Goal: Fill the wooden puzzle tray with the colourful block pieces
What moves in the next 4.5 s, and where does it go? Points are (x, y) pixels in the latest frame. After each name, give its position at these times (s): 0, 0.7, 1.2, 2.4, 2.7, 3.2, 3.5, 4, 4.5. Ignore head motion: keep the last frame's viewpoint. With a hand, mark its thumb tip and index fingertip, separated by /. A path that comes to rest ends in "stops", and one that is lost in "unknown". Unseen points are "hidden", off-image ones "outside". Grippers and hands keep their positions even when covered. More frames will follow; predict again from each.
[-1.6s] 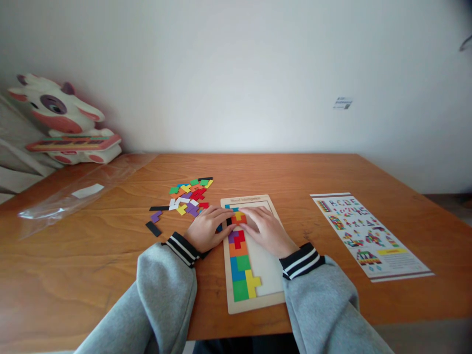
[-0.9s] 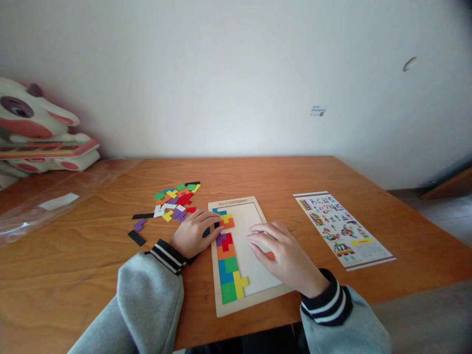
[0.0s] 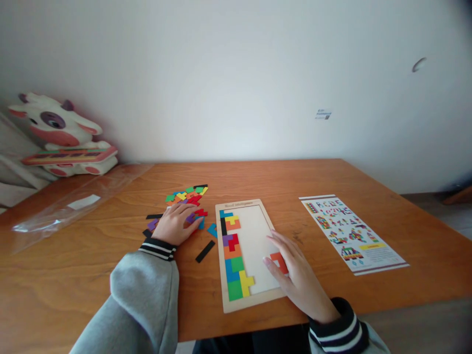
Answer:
blue block: (212, 230) (212, 231) (206, 228) (233, 234) (238, 247) (260, 213) (253, 213) (238, 229) (238, 232)
left hand: (202, 219)/(202, 210) (210, 231)/(212, 228) (208, 229)/(210, 221) (224, 235)/(227, 236) (235, 247)/(236, 246) (230, 238)/(235, 234) stops
right hand: (269, 260)/(268, 238) (267, 263)/(264, 238) (268, 263)/(265, 240) (264, 258)/(260, 241) (245, 252)/(240, 247) (263, 207)/(261, 197) (253, 218)/(252, 210) (244, 229)/(239, 228) (244, 232)/(234, 229)

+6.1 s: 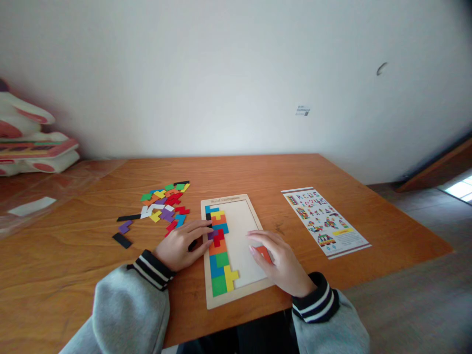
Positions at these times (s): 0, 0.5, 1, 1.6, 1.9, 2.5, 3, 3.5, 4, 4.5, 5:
long black bar block: (193, 245) (193, 245) (193, 245) (189, 251) (189, 251) (193, 244) (228, 247) (236, 253) (230, 247) stops
left hand: (209, 241)/(214, 232) (208, 234)/(212, 226) (192, 228)/(193, 217) (182, 269)/(194, 239) (181, 268)/(193, 241) (185, 256)/(194, 234) (223, 258)/(226, 237) (230, 270)/(238, 253) (228, 262)/(233, 246) (213, 242)/(219, 232) (163, 242)/(168, 229)

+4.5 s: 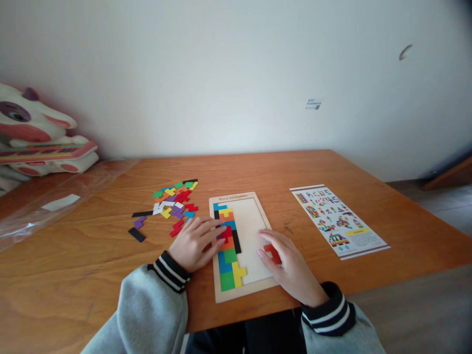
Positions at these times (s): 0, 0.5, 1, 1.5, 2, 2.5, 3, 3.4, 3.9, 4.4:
red zigzag block: (177, 228) (177, 228) (185, 228) (210, 232) (249, 248) (266, 243) (245, 253) (241, 262) (241, 260) (244, 264)
left hand: (221, 238)/(226, 229) (174, 236)/(179, 225) (176, 240)/(186, 232) (206, 239)/(210, 229) (245, 251)/(247, 247) (226, 244)/(233, 240) (224, 244)/(234, 238) (229, 264)/(239, 255) (231, 264)/(238, 254) (229, 257)/(236, 248)
right hand: (261, 251)/(258, 235) (262, 251)/(258, 235) (262, 251)/(258, 235) (264, 248)/(260, 234) (254, 257)/(252, 251) (268, 249)/(270, 246) (257, 261)/(243, 254) (249, 276)/(236, 263) (245, 281)/(238, 263) (253, 273)/(245, 258)

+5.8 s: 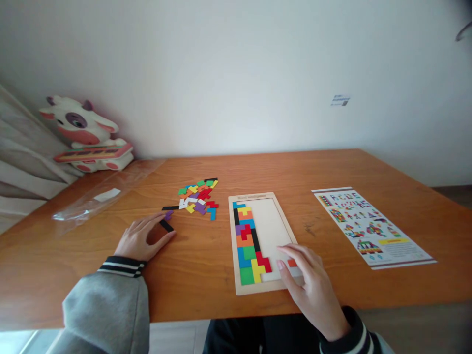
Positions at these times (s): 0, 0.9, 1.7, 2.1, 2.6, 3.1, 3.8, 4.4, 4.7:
short black bar block: (167, 226) (193, 238) (285, 253) (288, 261) (273, 275) stops
green square block: (209, 183) (209, 183) (209, 183) (209, 183) (209, 183) (209, 183) (211, 182) (213, 203) (214, 205)
blue L-shaped block: (212, 213) (212, 213) (212, 213) (212, 213) (212, 213) (212, 213) (212, 213) (209, 227) (210, 228)
left hand: (171, 233)/(168, 215) (200, 244)/(196, 229) (276, 245)/(281, 252) (278, 254)/(286, 260) (257, 256)/(264, 252) (261, 266)/(267, 258) (223, 197)/(216, 183) (217, 205)/(218, 203) (222, 206)/(219, 200)
right hand: (282, 264)/(278, 250) (309, 253)/(306, 245) (286, 267)/(284, 253) (292, 267)/(289, 261) (284, 276)/(281, 274) (285, 283)/(276, 273) (286, 278)/(279, 263) stops

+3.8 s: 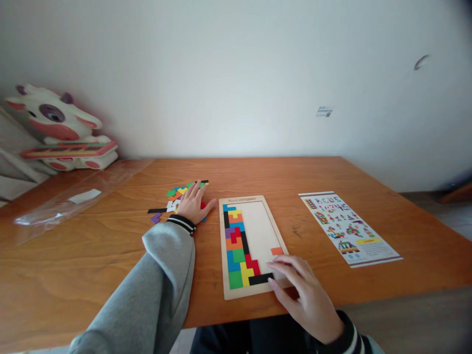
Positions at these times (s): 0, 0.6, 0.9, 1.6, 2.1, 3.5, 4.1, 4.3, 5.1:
green square block: (201, 185) (202, 206) (204, 208) (199, 208) (208, 210) hidden (258, 257) (259, 257) (264, 252)
blue L-shaped block: (204, 220) (197, 231) (199, 232) (206, 253) stops
left hand: (213, 200)/(206, 186) (207, 208)/(207, 206) (212, 209)/(209, 204) (207, 211)/(204, 205) (212, 212)/(211, 204) (239, 243)/(248, 240) (247, 260)/(258, 257) (248, 267)/(262, 265) (247, 252)/(254, 251)
right hand: (274, 280)/(267, 265) (275, 280)/(268, 264) (274, 278)/(268, 264) (283, 261)/(276, 250) (282, 262)/(275, 251) (279, 264)/(273, 253) (261, 261)/(260, 256) (263, 261)/(259, 260) (278, 261)/(268, 259)

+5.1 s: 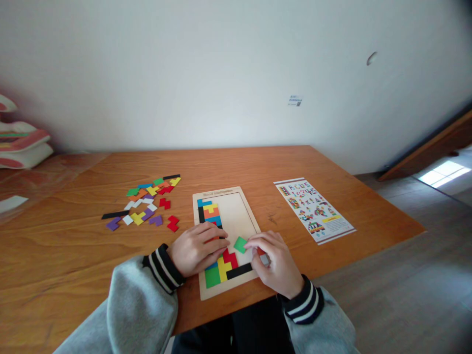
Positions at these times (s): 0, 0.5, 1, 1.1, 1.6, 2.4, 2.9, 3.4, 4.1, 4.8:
green square block: (241, 245) (240, 242) (240, 247) (240, 250) (242, 251) (243, 256) stops
left hand: (224, 248)/(231, 245) (225, 248)/(231, 245) (224, 249)/(230, 247) (225, 250)/(231, 247) (226, 253)/(232, 248) (225, 253)/(229, 250) (225, 255)/(230, 250) (183, 221)/(190, 216) (169, 208)/(165, 198) (168, 208)/(157, 193)
right hand: (256, 251)/(246, 251) (246, 253)/(236, 245) (243, 258)/(236, 254) (244, 257)/(237, 247) (244, 252)/(238, 244) (243, 255)/(238, 248) (248, 254)/(237, 248) (248, 254)/(240, 246) stops

